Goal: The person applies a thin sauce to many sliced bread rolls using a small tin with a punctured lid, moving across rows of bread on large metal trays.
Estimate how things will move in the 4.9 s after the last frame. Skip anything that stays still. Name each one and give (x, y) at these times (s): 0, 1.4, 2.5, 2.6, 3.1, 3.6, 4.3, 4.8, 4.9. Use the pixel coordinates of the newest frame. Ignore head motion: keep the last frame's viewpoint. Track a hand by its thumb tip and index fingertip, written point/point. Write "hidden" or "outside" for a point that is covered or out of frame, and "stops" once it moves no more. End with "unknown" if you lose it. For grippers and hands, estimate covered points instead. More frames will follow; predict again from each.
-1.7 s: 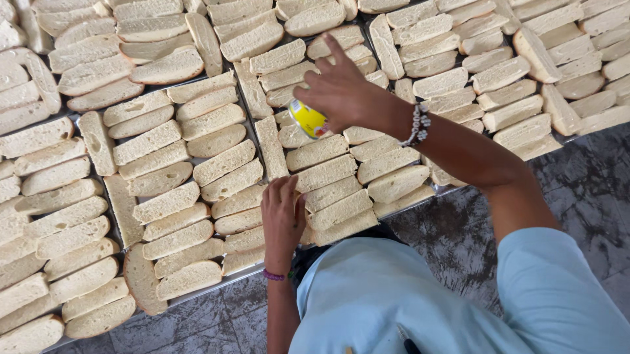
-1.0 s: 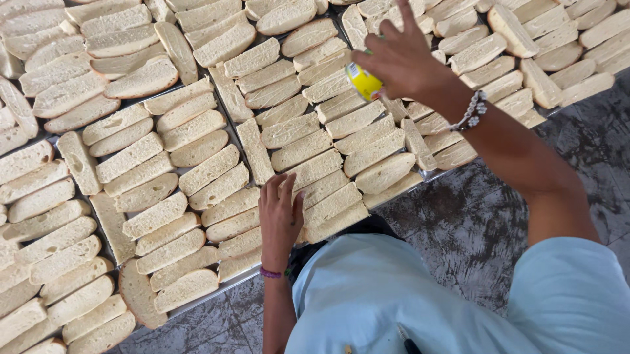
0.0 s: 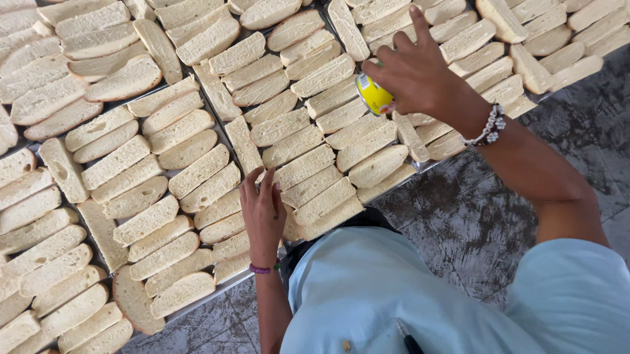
small yellow tin can: (377, 91) (372, 122) (407, 97) (393, 109) (352, 142) (422, 86) (308, 142) (289, 134) (289, 116)
left hand: (275, 187)/(271, 169) (273, 182)/(274, 163) (286, 184)/(281, 163) (284, 185)/(279, 163) (285, 189)/(279, 168) (286, 190)/(278, 169) (256, 219)/(244, 197) (246, 219)/(232, 203) (246, 220)/(233, 202)
right hand: (397, 107)/(370, 67) (397, 116)/(363, 94) (429, 107)/(400, 73) (415, 116)/(383, 86) (380, 147)/(334, 120) (441, 99)/(412, 62) (336, 143)/(289, 126) (310, 121)/(266, 130) (307, 102)/(267, 112)

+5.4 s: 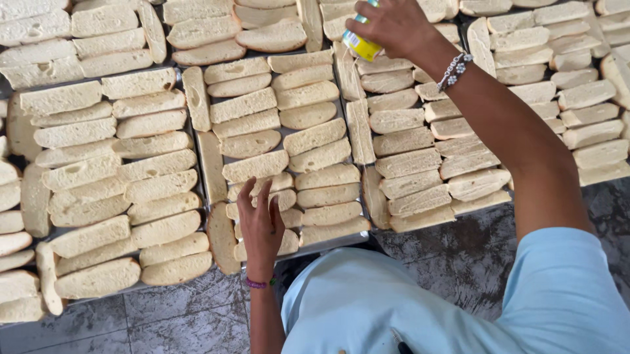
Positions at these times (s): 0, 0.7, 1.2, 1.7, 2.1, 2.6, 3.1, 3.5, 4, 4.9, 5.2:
small yellow tin can: (363, 38) (420, 129) (394, 143) (318, 153) (270, 165) (339, 140) (345, 121) (300, 117) (387, 114) (319, 116) (372, 103)
left hand: (273, 199)/(269, 180) (311, 190)/(308, 172) (291, 225)/(285, 207) (238, 243)/(227, 227) (211, 241)/(199, 226) (219, 234)/(210, 218) (225, 232)/(217, 217) (224, 233)/(217, 217) (231, 229)/(223, 211) stops
right hand: (386, 38)/(352, 24) (448, 128)/(405, 116) (416, 150)/(378, 125) (342, 166)/(305, 136) (300, 177)/(256, 144) (360, 162)/(331, 120) (360, 145)/(338, 101) (314, 140)/(290, 95) (401, 136)/(384, 94) (328, 141)/(310, 95) (385, 127)/(367, 82)

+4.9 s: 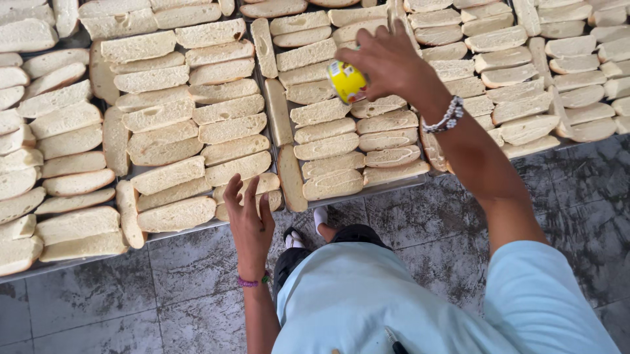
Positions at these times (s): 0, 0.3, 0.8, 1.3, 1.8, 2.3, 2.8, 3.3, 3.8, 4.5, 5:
small yellow tin can: (348, 80) (400, 65) (333, 68) (335, 57) (371, 45) (308, 41) (380, 30) (302, 32) (327, 26) (319, 23) (241, 38)
left hand: (264, 195)/(256, 177) (265, 192)/(257, 175) (262, 193)/(254, 175) (257, 197)/(246, 179) (259, 194)/(251, 176) (255, 194)/(244, 178) (256, 196)/(249, 180) (247, 202)/(235, 186) (239, 203)/(229, 186) (228, 210)/(220, 192) (213, 228)/(201, 216)
right hand: (358, 105)/(338, 58) (413, 89)/(395, 44) (349, 92)/(323, 46) (352, 81)/(325, 35) (387, 72)/(366, 24) (329, 64)/(298, 13) (399, 51)/(377, 7) (324, 55)/(295, 8) (346, 51)/(322, 5) (340, 45)/(315, 4) (265, 50)/(226, 15)

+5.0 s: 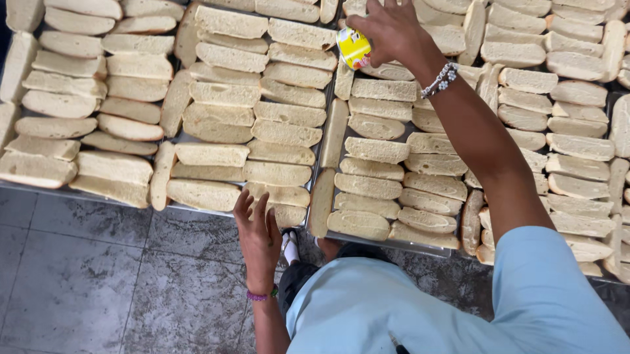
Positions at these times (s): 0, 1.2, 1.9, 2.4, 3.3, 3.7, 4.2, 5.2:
small yellow tin can: (355, 47) (375, 164) (378, 50) (322, 46) (421, 75) (369, 70) (322, 66) (339, 79)
left hand: (271, 209)/(266, 194) (278, 214)/(276, 198) (260, 204)/(258, 186) (256, 199)/(255, 180) (279, 195)/(282, 174) (273, 192)/(276, 171) (264, 193)/(264, 172) (259, 190)/(259, 171)
right hand: (372, 65)/(352, 23) (395, 177)/(360, 147) (385, 76)/(378, 28) (338, 66)/(323, 24) (433, 96)/(425, 55) (383, 95)/(369, 50) (340, 89)/(323, 48) (357, 102)/(338, 59)

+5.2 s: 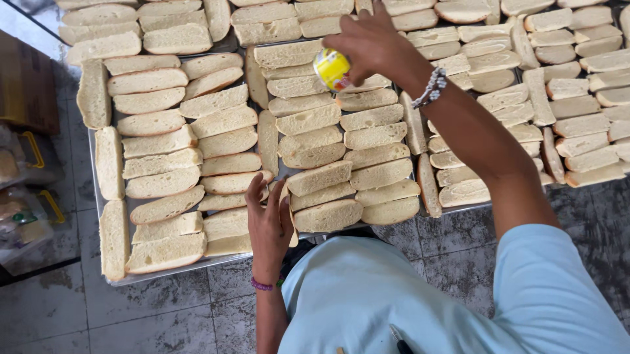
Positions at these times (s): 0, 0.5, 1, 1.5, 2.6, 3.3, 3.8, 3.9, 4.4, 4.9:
small yellow tin can: (335, 68) (305, 79) (419, 73) (370, 87) (414, 99) (334, 124) (382, 123) (402, 123) (430, 129) (349, 155)
left hand: (285, 199)/(282, 179) (282, 199)/(278, 180) (321, 186)/(322, 166) (315, 186)/(314, 169) (310, 180)/(312, 162) (299, 183)/(298, 164) (304, 180)/(305, 162) (308, 180)/(309, 162) (317, 182)/(320, 162) (311, 181)/(311, 163)
right hand: (357, 87)/(330, 49) (329, 96)/(301, 60) (442, 96)/(422, 56) (387, 109)/(368, 66) (428, 122)/(413, 80) (352, 146)/(325, 103) (393, 150)/(375, 106) (412, 148)/(398, 104) (443, 155)/(428, 110) (365, 180)/(341, 134)

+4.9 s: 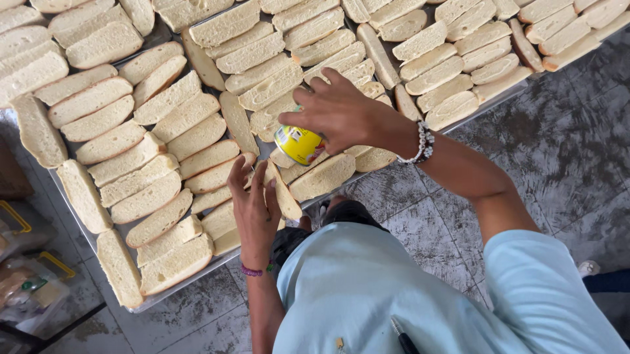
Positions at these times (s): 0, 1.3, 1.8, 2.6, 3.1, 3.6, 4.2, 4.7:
small yellow tin can: (300, 141) (305, 140) (335, 126) (384, 108) (284, 136) (333, 88) (322, 85) (262, 106)
left hand: (271, 181)/(264, 163) (259, 194)/(250, 178) (269, 195)/(261, 178) (288, 187)/(281, 171) (252, 213)/(241, 197) (253, 208)/(245, 191) (260, 209)/(251, 189) (250, 222)/(239, 204)
right hand: (325, 160)/(284, 121) (334, 149)/(288, 122) (355, 145)/(320, 109) (408, 124)/(373, 91) (312, 141)/(267, 117) (358, 104)/(321, 69) (346, 98)/(310, 65) (291, 116)/(247, 87)

